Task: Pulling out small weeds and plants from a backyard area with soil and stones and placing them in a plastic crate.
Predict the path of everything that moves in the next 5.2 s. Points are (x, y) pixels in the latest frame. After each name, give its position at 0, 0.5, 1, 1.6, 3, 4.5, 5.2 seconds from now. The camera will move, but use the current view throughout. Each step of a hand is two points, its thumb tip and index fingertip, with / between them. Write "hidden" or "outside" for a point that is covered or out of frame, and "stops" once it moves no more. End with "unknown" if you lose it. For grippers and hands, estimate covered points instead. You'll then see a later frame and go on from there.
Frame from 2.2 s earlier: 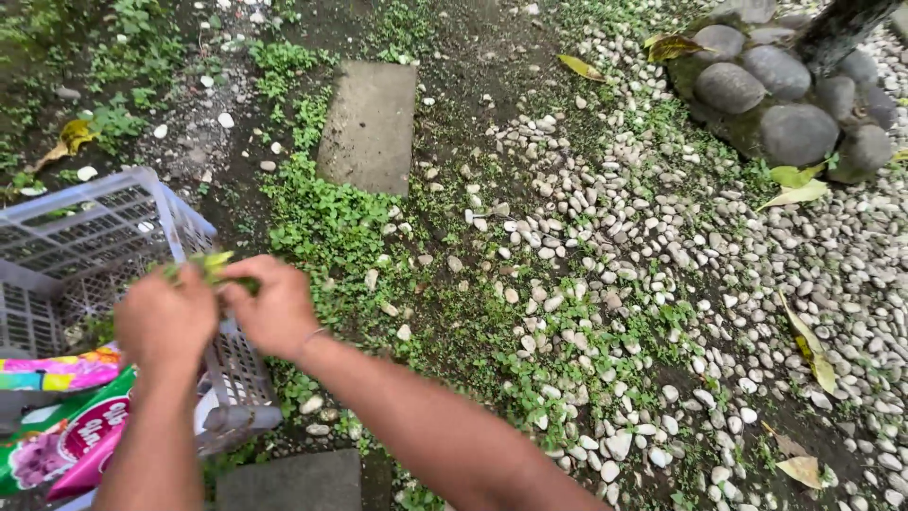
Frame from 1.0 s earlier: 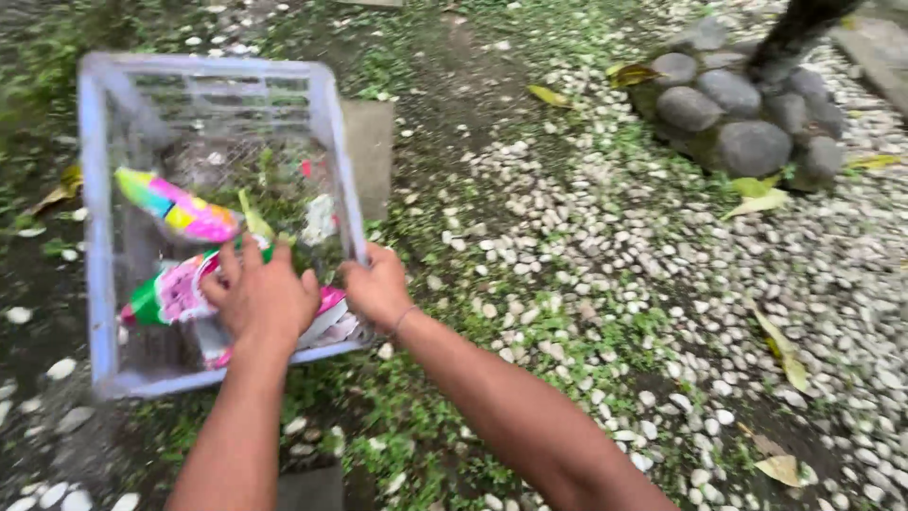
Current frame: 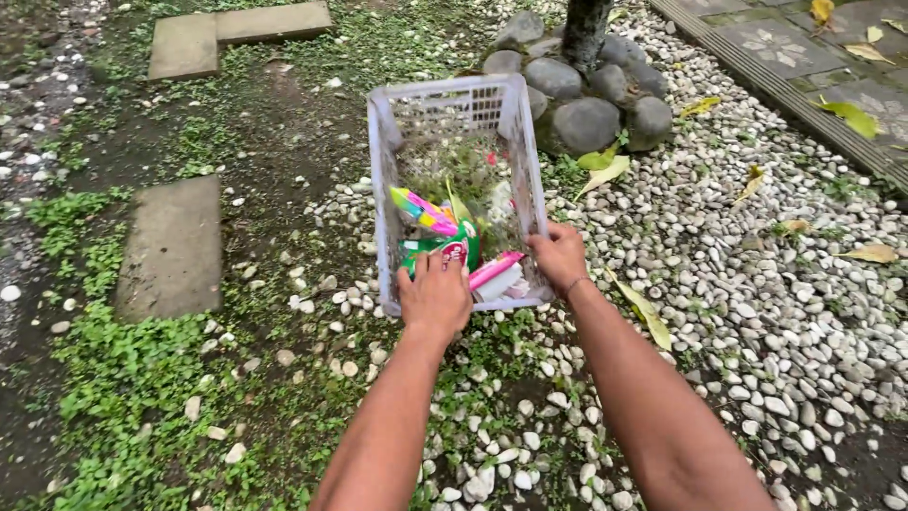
lavender plastic crate: (461, 196) (484, 209) (498, 222) (485, 212) (498, 230) stops
green and magenta snack bag: (440, 253) (474, 261) stops
left hand: (460, 275)/(453, 269) (457, 292)/(448, 291) (452, 297)/(439, 280) (446, 297)/(446, 266) (409, 376)/(406, 375) (381, 342)/(391, 344) (377, 341)/(380, 336)
right hand: (526, 243)/(528, 235) (546, 251)/(548, 245) (558, 259)/(558, 235) (543, 255)/(556, 234) (424, 361)/(425, 348) (436, 355)/(425, 356) (412, 366)/(411, 365)

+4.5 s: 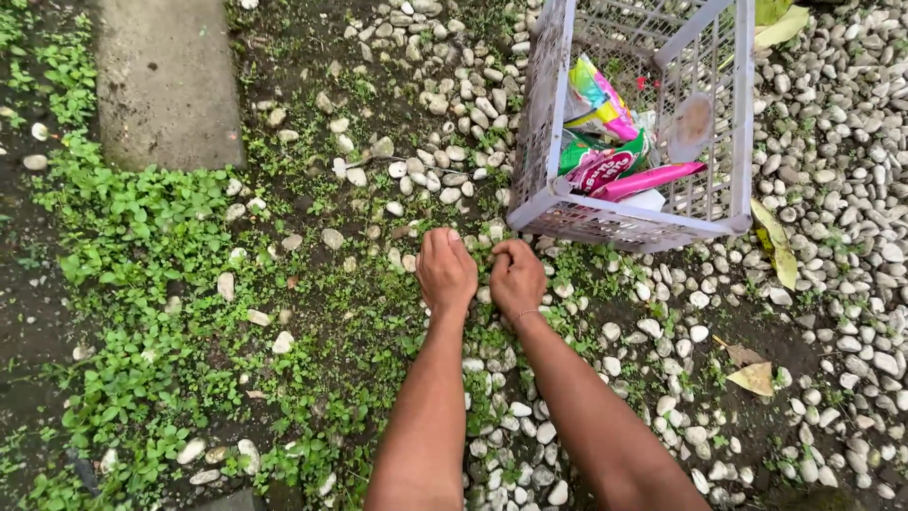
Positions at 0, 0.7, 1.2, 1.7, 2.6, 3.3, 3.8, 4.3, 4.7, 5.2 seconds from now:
left hand: (447, 236)/(455, 237) (444, 235)/(445, 228) (417, 233)/(419, 233) (402, 225)/(384, 216) (396, 225)/(404, 236) (400, 219)/(406, 235) (406, 216)/(411, 237) (408, 215)/(409, 236) (403, 220)/(409, 237) (619, 145)/(618, 166)
right hand: (506, 254)/(492, 253) (478, 264)/(475, 263) (494, 248)/(493, 241) (440, 231)/(442, 227) (486, 207)/(487, 208) (485, 213)/(484, 214) (479, 237)/(477, 234) (477, 223)/(483, 228) (627, 116)/(624, 107) (634, 176)/(626, 163)

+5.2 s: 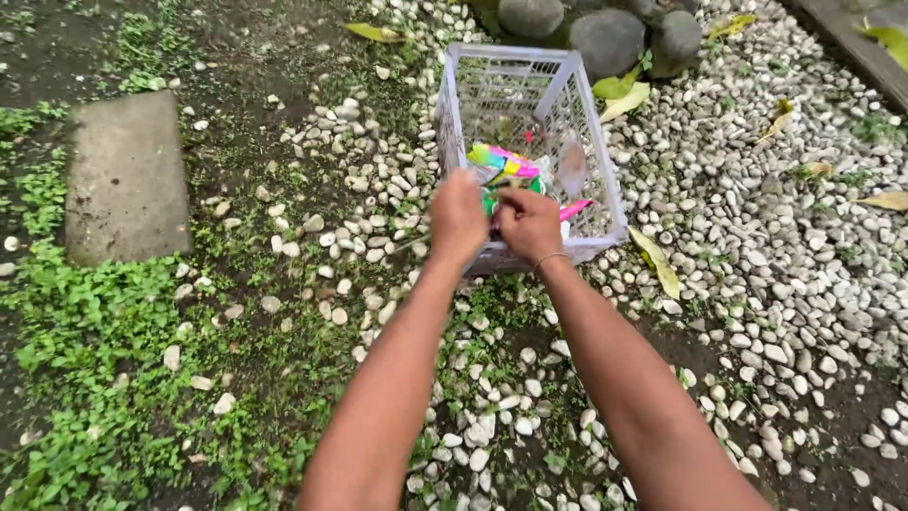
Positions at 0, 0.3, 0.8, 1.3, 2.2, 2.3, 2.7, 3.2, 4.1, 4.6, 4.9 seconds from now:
multicolored snack wrapper: (504, 162) (504, 162) (504, 162) (488, 168) (496, 121) stops
green and magenta snack bag: (492, 203) (492, 203) (492, 203) (489, 209) (516, 169) stops
small clump of green weeds: hidden hidden hidden hidden hidden hidden hidden hidden (538, 279) (497, 273) (494, 276)
left hand: (471, 179)/(479, 196) (503, 165)/(493, 170) (449, 236)/(447, 233) (460, 325)/(425, 291) (457, 322)/(424, 286) (459, 322)/(425, 285) (448, 312)/(446, 293) (440, 302)/(446, 304) (482, 292)/(478, 291) (500, 310)/(489, 297) (484, 302)/(483, 303)
right hand: (504, 205)/(496, 196) (517, 191)/(509, 178) (518, 190)/(512, 170) (512, 218)/(511, 143) (469, 309)/(470, 305) (475, 304)/(474, 299) (497, 282)/(494, 279) (476, 297)/(472, 292) (535, 287)/(529, 275) (492, 278)/(489, 263) (489, 270)/(486, 265)

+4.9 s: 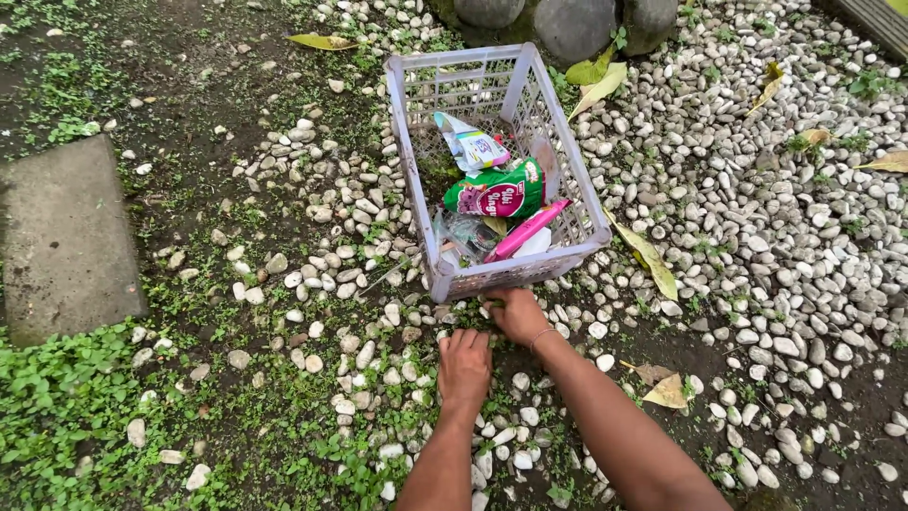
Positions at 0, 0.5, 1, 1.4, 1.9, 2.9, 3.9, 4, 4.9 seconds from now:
small clump of green weeds: (495, 318) (489, 327) (504, 272) hidden hidden hidden hidden hidden hidden
left hand: (488, 344)/(486, 345) (474, 338)/(481, 334) (491, 294)/(483, 239) (382, 341)/(382, 325) (375, 374)/(375, 366) (379, 389)/(376, 385) (325, 399)/(305, 377) (318, 408)/(294, 387) (304, 377)/(294, 368)
right hand: (489, 309)/(485, 303) (494, 320)/(490, 319) (506, 271)/(512, 228) (413, 326)/(411, 323) (407, 358)/(406, 351) (414, 335)/(414, 332) (401, 377)/(397, 379) stops

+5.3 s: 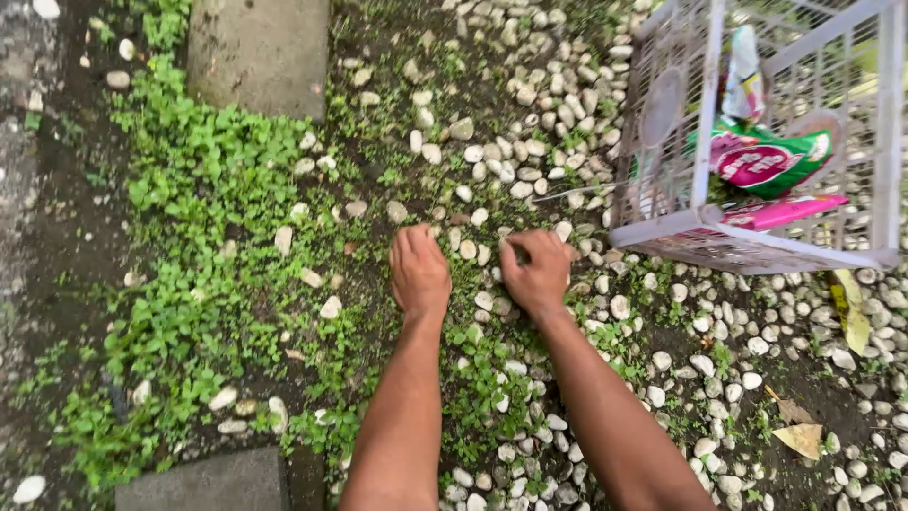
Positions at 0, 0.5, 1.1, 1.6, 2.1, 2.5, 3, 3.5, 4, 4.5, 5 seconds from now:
left hand: (423, 238)/(427, 230) (415, 238)/(418, 227) (437, 185)/(434, 194) (432, 152)/(421, 157) (425, 144)/(426, 155) (419, 137)/(421, 143) (418, 134)/(420, 142) (425, 139)/(418, 145) (426, 136)/(422, 146) (440, 135)/(432, 139) (442, 137)/(436, 141)
right hand: (506, 245)/(506, 243) (487, 191)/(486, 193) (467, 192)/(471, 189) (468, 195)/(473, 201) (465, 196)/(464, 194) (479, 198)/(477, 200) (530, 150)/(530, 146) (465, 106)/(458, 100) (432, 83)/(433, 90) (480, 136)/(465, 128) (578, 143)/(586, 128)

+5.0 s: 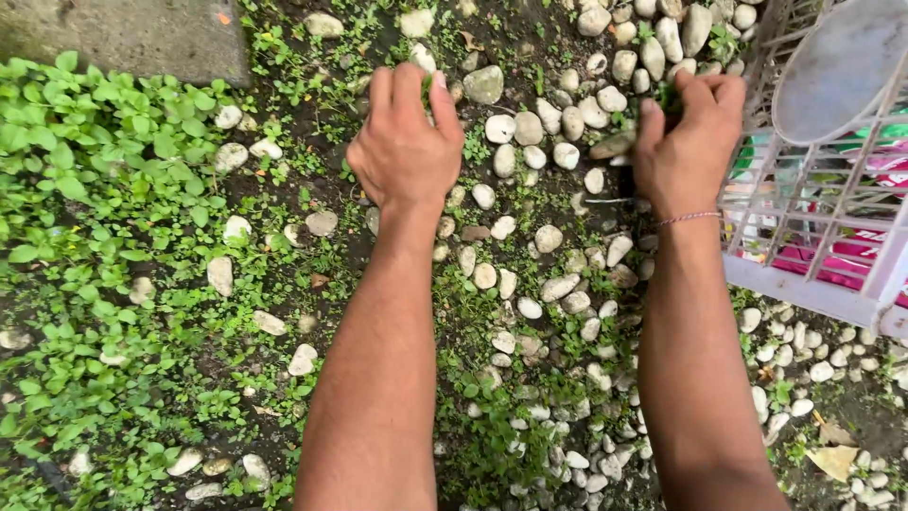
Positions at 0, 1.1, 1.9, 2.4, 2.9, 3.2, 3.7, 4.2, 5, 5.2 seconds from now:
handful of small weed sprigs: hidden hidden hidden hidden hidden hidden (364, 164) (548, 230) outside hidden
left hand: (433, 76)/(422, 80) (425, 64)/(411, 66) (405, 72)/(394, 74) (300, 65)/(280, 75) (320, 96)/(311, 108) (358, 78)/(347, 98) (402, 178)/(409, 209) (426, 259)/(418, 255) outside (885, 363)/outside
right hand: (655, 101)/(675, 77) outside (465, 144)/(459, 129) (462, 149)/(456, 140) (470, 147)/(460, 143) (473, 143)/(461, 142) (470, 146)/(458, 145) (523, 301)/(512, 300) outside outside

